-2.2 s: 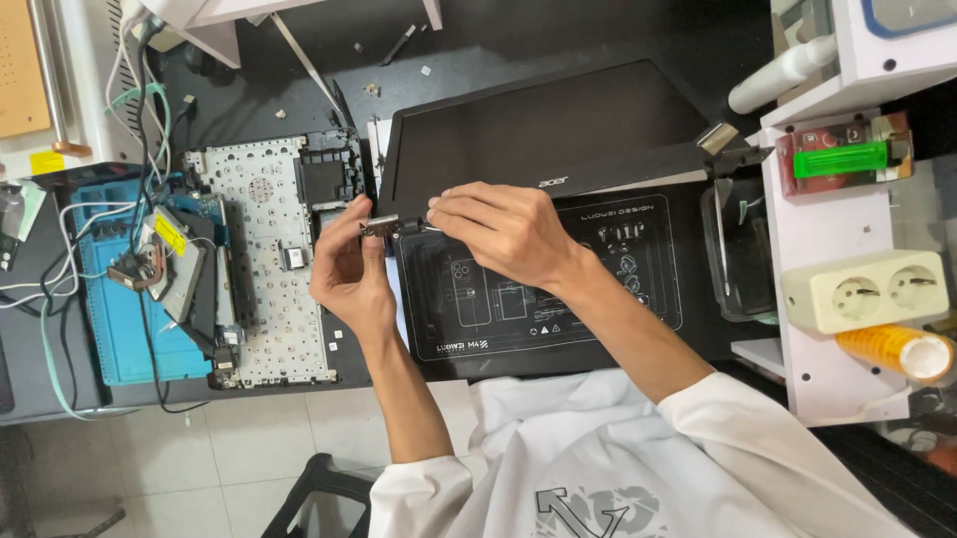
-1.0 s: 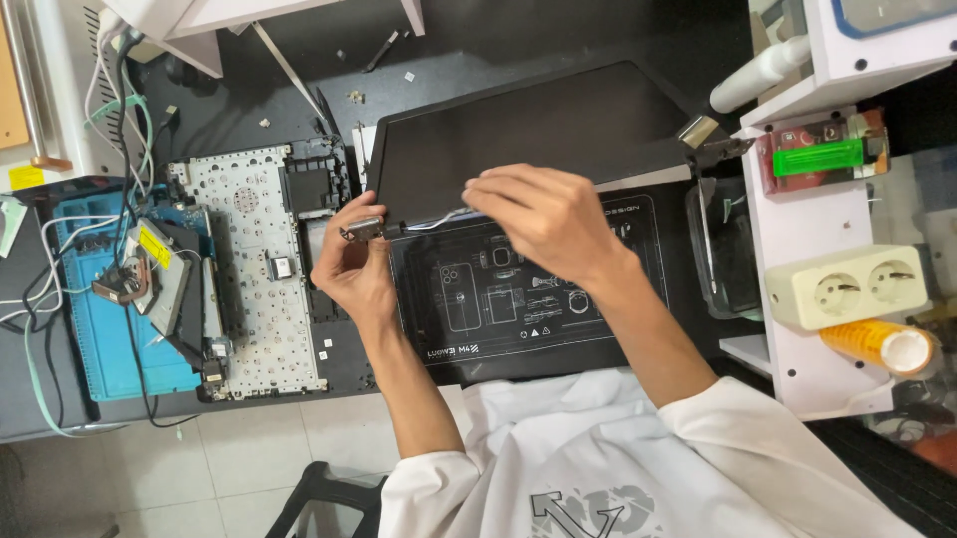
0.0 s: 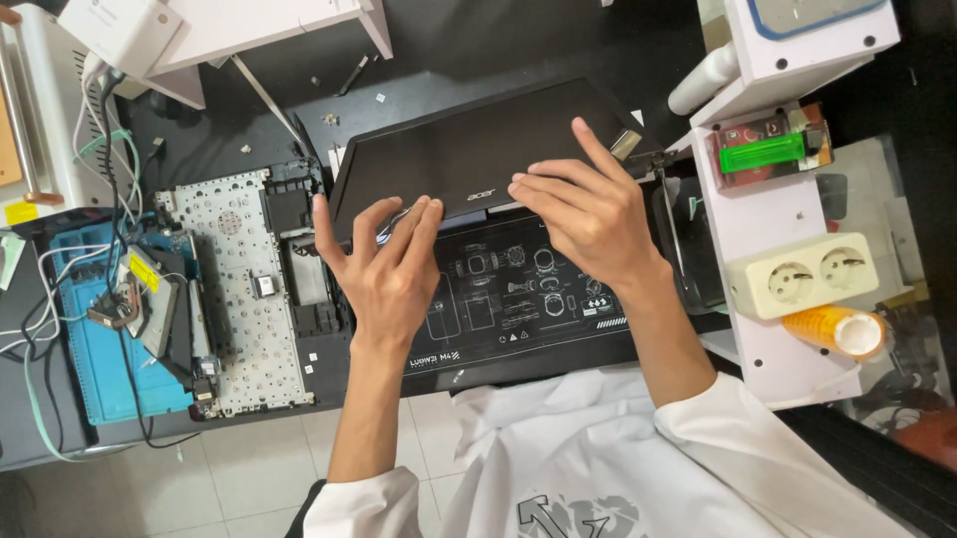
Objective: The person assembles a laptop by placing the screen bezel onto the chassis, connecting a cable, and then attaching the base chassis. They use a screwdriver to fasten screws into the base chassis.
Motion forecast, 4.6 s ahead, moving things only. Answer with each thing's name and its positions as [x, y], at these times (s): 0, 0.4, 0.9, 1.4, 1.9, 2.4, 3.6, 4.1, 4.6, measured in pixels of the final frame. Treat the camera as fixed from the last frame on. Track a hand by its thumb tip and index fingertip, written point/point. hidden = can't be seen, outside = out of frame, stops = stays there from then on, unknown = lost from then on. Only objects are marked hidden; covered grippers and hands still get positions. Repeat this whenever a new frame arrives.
black Acer laptop screen assembly: [486, 155] [483, 154] [476, 152] [474, 151] [477, 152] [478, 153] [479, 147] [484, 180] [482, 193]
left hand: [421, 223]/[434, 200] [480, 202]/[486, 182] [468, 197]/[477, 180] [467, 199]/[475, 181] [536, 188]/[534, 170] [600, 190]/[608, 166] [603, 190]/[598, 172] [546, 239]/[557, 221] [543, 277]/[553, 255]
right hand: [535, 191]/[516, 184] [548, 201]/[530, 190] [610, 179]/[621, 154] [605, 179]/[612, 171] [602, 186]/[615, 168] [610, 190]/[619, 178] [629, 183]/[639, 174] [637, 175]/[631, 174] [608, 194]/[604, 205]

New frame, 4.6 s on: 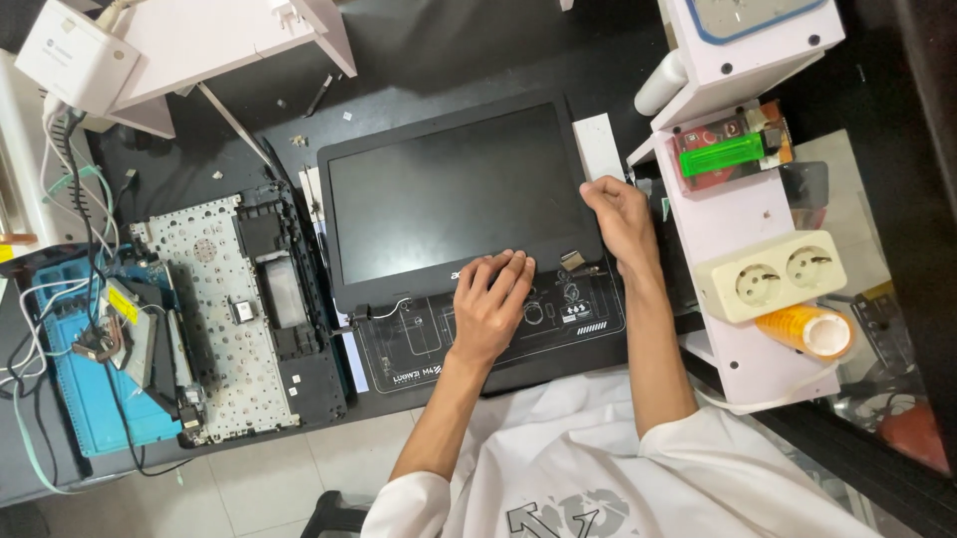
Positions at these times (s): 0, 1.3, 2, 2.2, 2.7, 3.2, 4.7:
black Acer laptop screen assembly: [456, 199] [451, 184] [442, 191] [442, 200] [436, 200] [457, 186] [449, 173]
left hand: [521, 280]/[528, 258] [304, 227]/[317, 235] [240, 173]/[242, 171] [306, 155]/[301, 150] [392, 133]/[373, 138] [286, 134]/[281, 132] [307, 242]/[340, 261]
right hand: [584, 192]/[582, 203] [603, 110]/[595, 123] [565, 82]/[592, 70] [510, 107]/[533, 83] [433, 129]/[463, 110] [612, 81]/[603, 92] [601, 146]/[596, 165]

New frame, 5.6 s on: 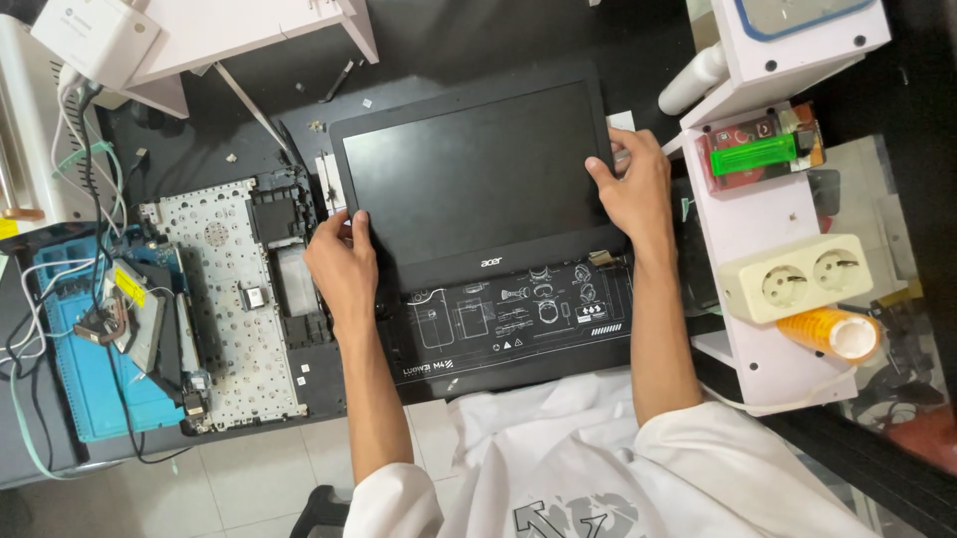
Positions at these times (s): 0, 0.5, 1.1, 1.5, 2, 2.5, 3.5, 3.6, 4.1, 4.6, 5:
black Acer laptop screen assembly: [474, 175] [480, 168] [479, 153] [478, 149] [481, 146] [481, 150] [469, 153] [462, 153] [461, 142] stops
left hand: [361, 212]/[346, 213] [371, 207]/[352, 205] [376, 194]/[350, 186] [387, 197]/[354, 187] [430, 209]/[410, 183] [428, 197]/[422, 217] [421, 221]/[420, 220] [415, 221]/[415, 222] [372, 249]/[370, 248] [312, 288]/[308, 282] [283, 314]/[258, 304]
right hand: [590, 165]/[603, 129] [589, 162]/[610, 121] [591, 162]/[601, 110] [589, 165]/[599, 114] [586, 163]/[599, 118] [585, 151]/[603, 107] [671, 502]/[589, 489] [660, 517]/[588, 498] outside/[551, 511] [273, 215]/[291, 221] [271, 245]/[220, 191]

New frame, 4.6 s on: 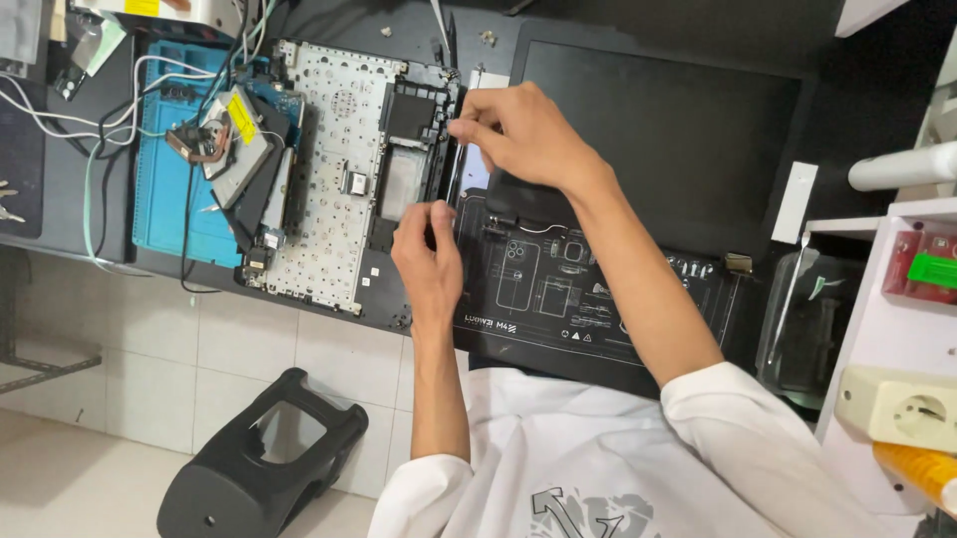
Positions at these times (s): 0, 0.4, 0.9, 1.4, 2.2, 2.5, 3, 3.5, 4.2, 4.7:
laptop palmrest chassis with silver keyboard plate: [350, 184] [350, 184] [348, 188] [351, 188] [365, 194] [420, 207] [509, 181] [595, 192] [604, 278] [595, 292]
left hand: [445, 208]/[442, 200] [404, 219]/[385, 199] [324, 260]/[286, 248] [321, 299]/[286, 296] [304, 316]/[275, 314] [336, 309]/[301, 304] [378, 231]/[351, 209] [449, 166]/[446, 155] [473, 225]/[466, 209] [468, 245]/[459, 233]
right hand: [456, 120]/[464, 134] [420, 146]/[402, 69] [391, 125]/[369, 78] [393, 107]/[404, 56] [422, 85]/[444, 55] [505, 105]/[525, 78] [646, 125]/[660, 132] [746, 181]/[733, 189] [767, 239]/[802, 203] [730, 299]/[773, 263]

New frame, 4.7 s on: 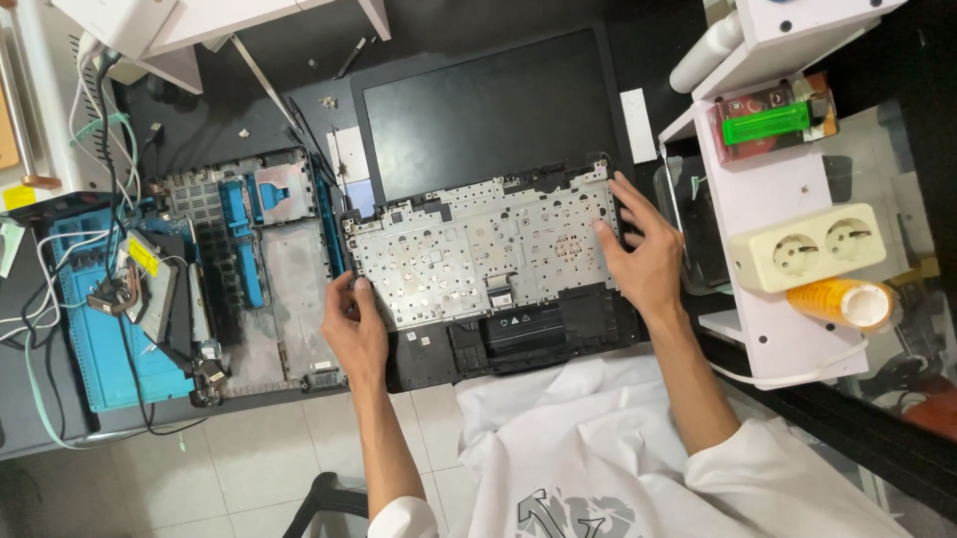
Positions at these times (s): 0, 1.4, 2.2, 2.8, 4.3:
laptop palmrest chassis with silver keyboard plate: [496, 273] [513, 311] [513, 297] [509, 293] [499, 287]
left hand: [363, 282]/[355, 275] [386, 313]/[389, 327] [377, 292]/[376, 296] [372, 267]/[371, 273] [343, 262]/[355, 267]
right hand: [598, 227]/[615, 181] [613, 259]/[639, 222] [614, 238]/[640, 206] [619, 210]/[644, 193] unknown

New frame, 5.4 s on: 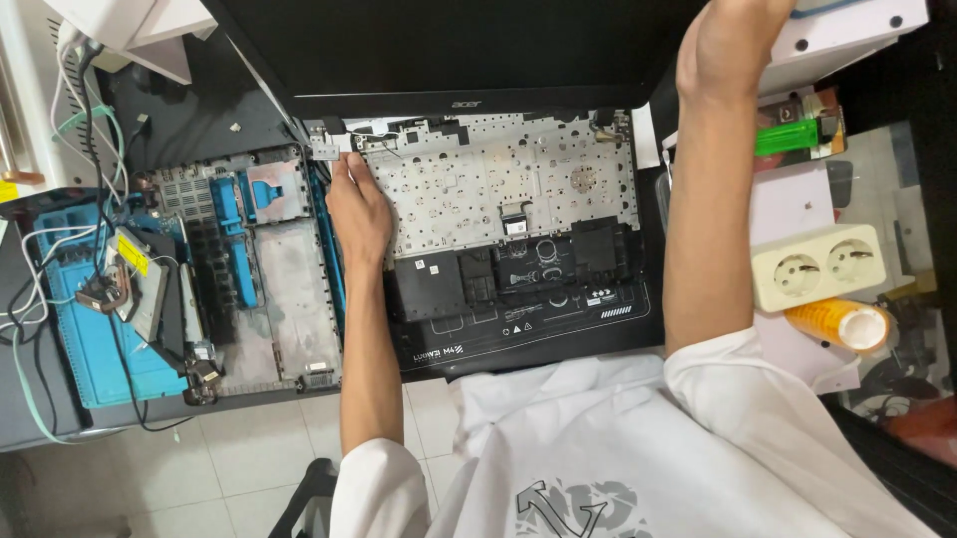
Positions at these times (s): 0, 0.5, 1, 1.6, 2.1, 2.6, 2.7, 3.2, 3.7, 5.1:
black Acer laptop screen assembly: hidden hidden [450, 60] [419, 134] [280, 151] [196, 144] [162, 149] [202, 161] [423, 70] [489, 263]
laptop palmrest chassis with silver keyboard plate: [505, 212] [503, 208] [508, 216] [508, 216] [510, 225] [500, 224] [493, 233] [459, 309] [399, 269] [399, 119]
left hand: [352, 152]/[354, 149] [359, 169]/[361, 175] [257, 180]/[277, 179] [281, 207]/[295, 181] [169, 272]/[196, 248] [128, 298]/[150, 262] [111, 312]/[130, 278] [129, 306]/[153, 274] [316, 257]/[322, 245] [269, 232]/[259, 196]

